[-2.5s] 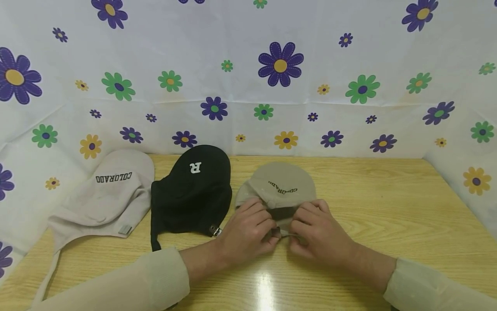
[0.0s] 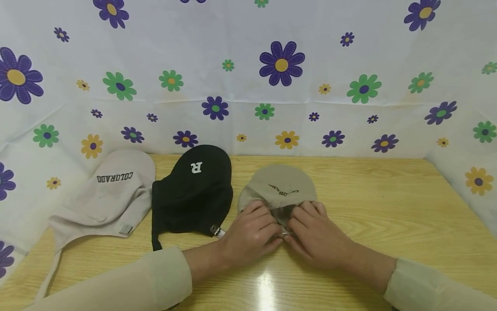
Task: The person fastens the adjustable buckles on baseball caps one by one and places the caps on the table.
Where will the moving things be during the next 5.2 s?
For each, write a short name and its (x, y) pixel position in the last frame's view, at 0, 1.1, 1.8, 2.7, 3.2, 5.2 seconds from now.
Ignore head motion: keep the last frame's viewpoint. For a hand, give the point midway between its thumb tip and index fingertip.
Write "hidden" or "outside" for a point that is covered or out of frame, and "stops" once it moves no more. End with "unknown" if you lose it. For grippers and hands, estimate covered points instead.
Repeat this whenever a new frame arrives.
khaki Colorado baseball cap: (280, 197) (276, 196) (287, 209) (307, 207) (334, 199) (432, 193)
right hand: (278, 229) (269, 202) (280, 182) (301, 175) (332, 169) (436, 162)

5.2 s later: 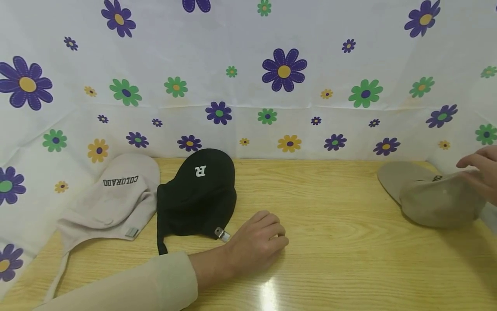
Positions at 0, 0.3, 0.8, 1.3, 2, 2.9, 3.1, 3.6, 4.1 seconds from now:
left hand: (274, 236) (274, 235) (265, 222) (251, 216) (214, 192) (181, 173) (179, 172) (180, 178) (187, 180)
right hand: (437, 165) (404, 178) (354, 202) (326, 211) (293, 215) (248, 231) (238, 233) (219, 233) (230, 237)

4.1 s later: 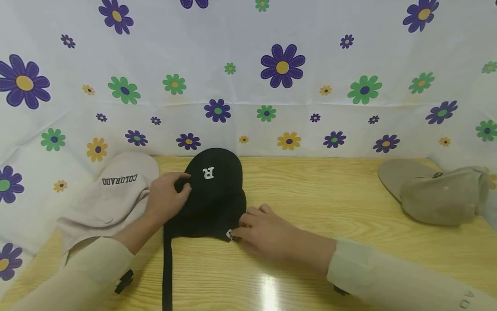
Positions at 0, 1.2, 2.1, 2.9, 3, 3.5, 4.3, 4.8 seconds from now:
black baseball cap with white R: (207, 197) (274, 203) (282, 202) (276, 201) stops
left hand: (186, 178) (247, 189) (272, 246) (263, 283) (262, 282) (271, 262) (271, 246) (266, 239)
right hand: (230, 235) (299, 240) (308, 235) (296, 231) (295, 234) (293, 236) (292, 237) (284, 231)

